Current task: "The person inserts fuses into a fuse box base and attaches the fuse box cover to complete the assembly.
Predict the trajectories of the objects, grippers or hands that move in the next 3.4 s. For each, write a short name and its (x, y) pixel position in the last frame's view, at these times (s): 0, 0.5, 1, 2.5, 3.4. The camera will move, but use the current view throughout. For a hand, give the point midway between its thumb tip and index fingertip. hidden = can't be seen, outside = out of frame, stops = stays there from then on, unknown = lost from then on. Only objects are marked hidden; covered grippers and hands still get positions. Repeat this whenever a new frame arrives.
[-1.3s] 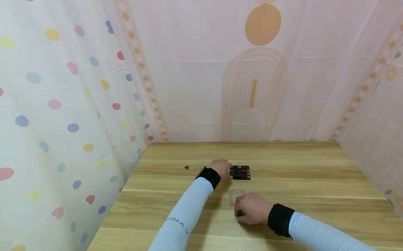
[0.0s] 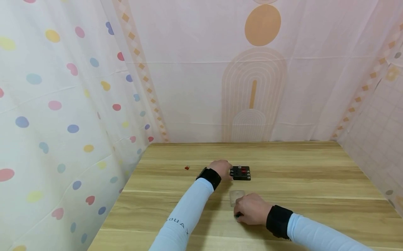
small dark blade fuse: (238, 215) (237, 215) (237, 215) (240, 195) hidden
right hand: (228, 218) (227, 218) (227, 217) (230, 197) unknown

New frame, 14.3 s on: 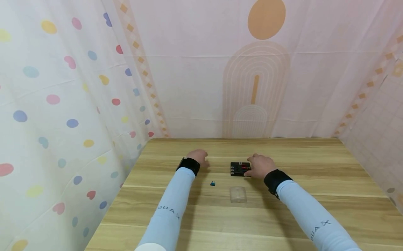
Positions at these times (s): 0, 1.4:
left hand: (199, 159) (179, 163)

